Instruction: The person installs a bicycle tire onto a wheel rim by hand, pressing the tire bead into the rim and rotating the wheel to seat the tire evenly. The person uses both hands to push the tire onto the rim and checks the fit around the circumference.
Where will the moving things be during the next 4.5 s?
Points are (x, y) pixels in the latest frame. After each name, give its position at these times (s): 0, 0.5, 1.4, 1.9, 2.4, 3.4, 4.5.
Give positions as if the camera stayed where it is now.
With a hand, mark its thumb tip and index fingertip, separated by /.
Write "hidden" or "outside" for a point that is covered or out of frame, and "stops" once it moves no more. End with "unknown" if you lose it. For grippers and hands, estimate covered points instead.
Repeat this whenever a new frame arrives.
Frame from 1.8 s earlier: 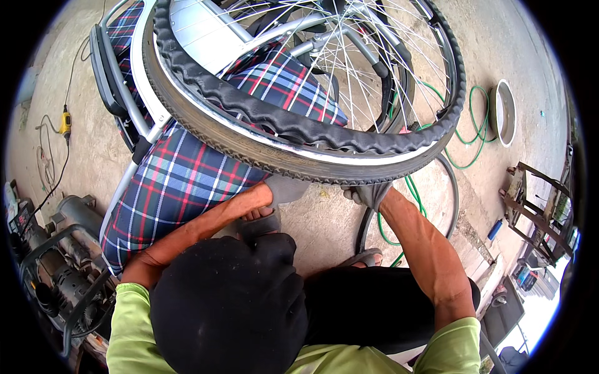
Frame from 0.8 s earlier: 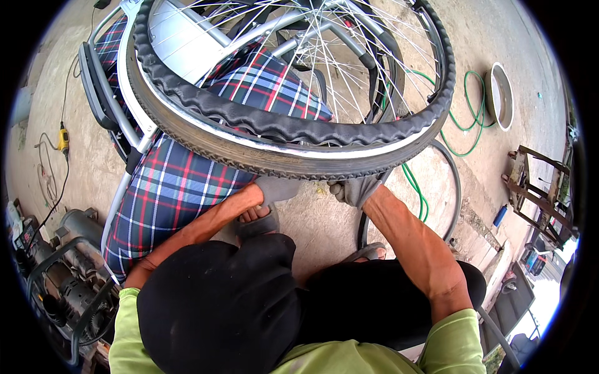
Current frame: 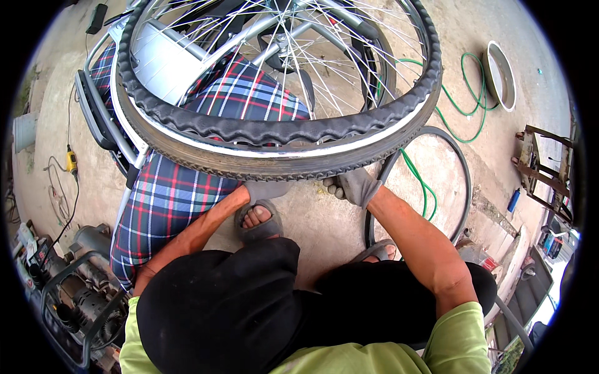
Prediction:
spoked wheelchair wheel with black tire: (288, 58) (286, 56) (280, 48) (272, 49) (271, 48) (267, 57) (265, 61)
left hand: (282, 173)/(288, 160) (243, 162)/(253, 153) (215, 158)/(224, 146) (210, 150)/(219, 137) (242, 175)/(237, 152) (231, 175)/(230, 166) (233, 186)/(229, 165)
right hand: (325, 156)/(320, 169) (296, 181)/(296, 151) (322, 164)/(317, 138) (310, 165)/(306, 131) (305, 172)/(295, 138) (295, 176)/(288, 150) (264, 191)/(262, 162)

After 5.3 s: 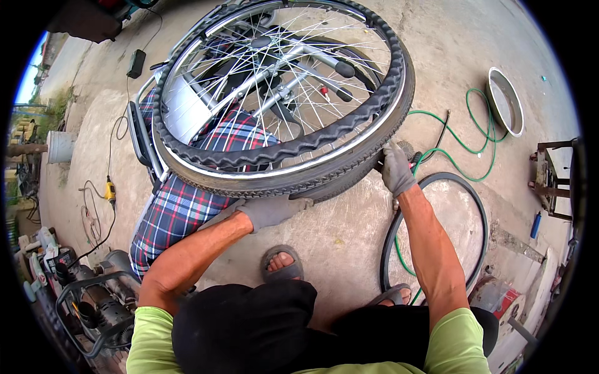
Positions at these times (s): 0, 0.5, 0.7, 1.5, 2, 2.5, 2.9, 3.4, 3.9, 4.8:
spoked wheelchair wheel with black tire: (284, 99) (272, 106) (279, 102) (280, 101) (279, 105) (282, 103) (273, 103) (279, 96) (281, 95) (289, 93)
left hand: (312, 204)/(305, 186) (329, 198)/(325, 181) (328, 199)/(329, 185) (302, 176)/(305, 169) (293, 213)/(292, 189) (300, 209)/(299, 190) (288, 216)/(292, 196) (271, 200)/(282, 185) (279, 202)/(282, 187) (289, 198)/(288, 183)
right hand: (383, 138)/(374, 135) (364, 143)/(369, 132) (331, 189)/(328, 177) (314, 197)/(316, 183) (316, 201)/(319, 188) (321, 206)/(317, 182) (296, 214)/(288, 182) (301, 206)/(293, 173) (303, 206)/(295, 172) (361, 158)/(355, 157)

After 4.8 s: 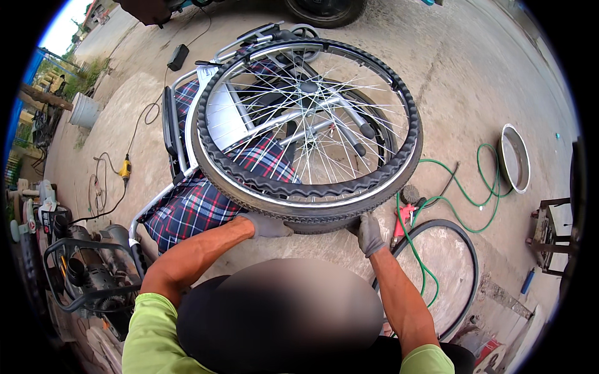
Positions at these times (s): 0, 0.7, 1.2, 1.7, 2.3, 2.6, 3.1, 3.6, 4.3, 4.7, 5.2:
left hand: (293, 231)/(293, 217) (299, 231)/(294, 213) (364, 221)/(356, 207) (345, 218)/(350, 209) (306, 199)/(315, 185) (309, 186)/(317, 188) (311, 198)/(313, 197) (296, 212)/(296, 200) (289, 229)/(288, 215) (295, 230)/(293, 220) (270, 221)/(272, 210)
right hand: (361, 207)/(356, 205) (367, 197)/(359, 191) (396, 158)/(388, 156) (389, 162)/(385, 159) (328, 204)/(329, 192) (328, 204)/(331, 196) (337, 218)/(335, 197) (322, 225)/(321, 198) (319, 219)/(317, 210) (304, 225)/(303, 215) (305, 220)/(305, 216)

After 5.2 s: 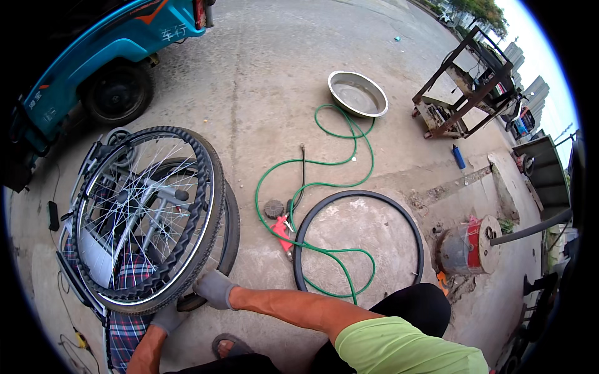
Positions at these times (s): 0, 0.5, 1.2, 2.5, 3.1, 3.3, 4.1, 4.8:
left hand: (188, 312)/(183, 303) (187, 317)/(182, 306) (182, 314)/(178, 300) (188, 319)/(182, 300) (222, 286)/(211, 273) (226, 287)/(215, 273) (221, 285)/(209, 271) (230, 280)/(230, 271)
right hand: (207, 294)/(204, 291) (207, 297)/(201, 291) (212, 298)/(204, 288) (227, 244)/(230, 240) (232, 267)/(218, 252) (238, 268)/(221, 257) (236, 267)/(228, 260) (236, 267)/(222, 260)

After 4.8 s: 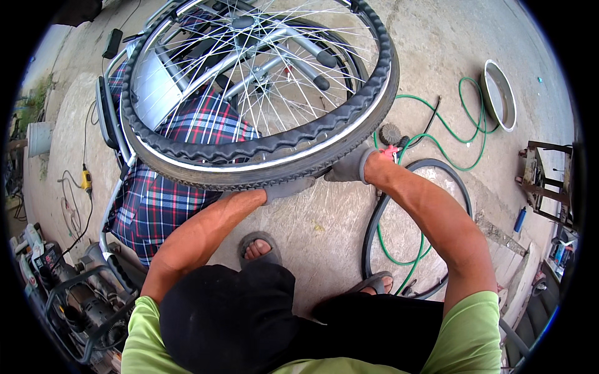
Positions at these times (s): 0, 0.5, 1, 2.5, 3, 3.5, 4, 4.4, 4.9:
spoked wheelchair wheel with black tire: (262, 82) (261, 82) (268, 77) (275, 76) (271, 76) (275, 77) (274, 79) (270, 77) (269, 78)
left hand: (313, 180)/(314, 168) (317, 174)/(312, 161) (336, 166)/(327, 161) (340, 148)/(334, 141) (349, 154)/(340, 141) (351, 159)/(341, 141) (346, 162)/(344, 141) (341, 165)/(340, 139) (346, 169)/(345, 139)
right hand: (328, 170)/(316, 153) (341, 159)/(327, 141) (337, 155)/(328, 140) (344, 106)/(352, 93) (344, 99)/(345, 113) (353, 99)/(348, 114) (355, 100)/(343, 117) (354, 90)/(346, 107) (353, 83)/(342, 101)

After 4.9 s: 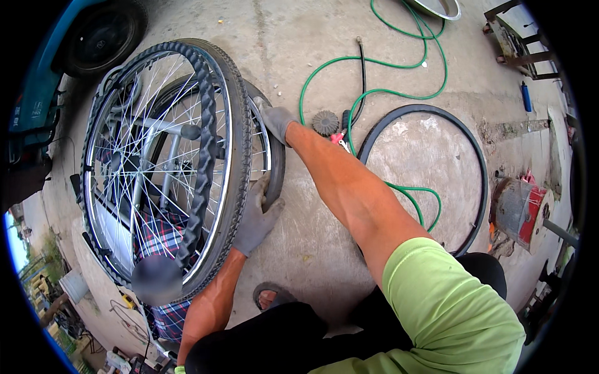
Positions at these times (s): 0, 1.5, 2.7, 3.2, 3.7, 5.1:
left hand: (285, 204)/(269, 173) (260, 218)/(251, 203) (256, 231)/(248, 219) (259, 240)/(242, 226) (253, 238)/(246, 230) (244, 238)/(243, 231)
right hand: (255, 100)/(263, 119) (266, 149)/(278, 160) (259, 155)/(275, 163) (259, 187)/(269, 187) (255, 204)/(251, 204) (255, 221)/(249, 223)

